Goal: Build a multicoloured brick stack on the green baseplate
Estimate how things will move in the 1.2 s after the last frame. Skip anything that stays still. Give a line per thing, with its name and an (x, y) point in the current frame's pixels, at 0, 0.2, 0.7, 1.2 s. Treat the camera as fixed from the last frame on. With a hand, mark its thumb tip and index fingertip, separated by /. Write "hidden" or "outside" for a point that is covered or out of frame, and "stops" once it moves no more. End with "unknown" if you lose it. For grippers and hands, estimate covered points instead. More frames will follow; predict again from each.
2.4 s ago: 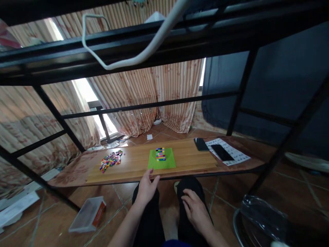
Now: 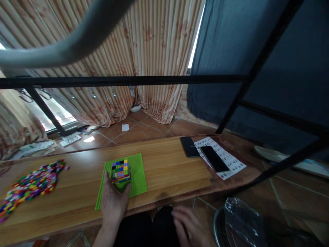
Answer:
dark smartphone: (189, 146) (189, 146) (188, 147) (187, 171)
left hand: (130, 182)/(105, 172) (130, 183)/(106, 173) (130, 181)/(107, 174) (146, 219)/(141, 198)

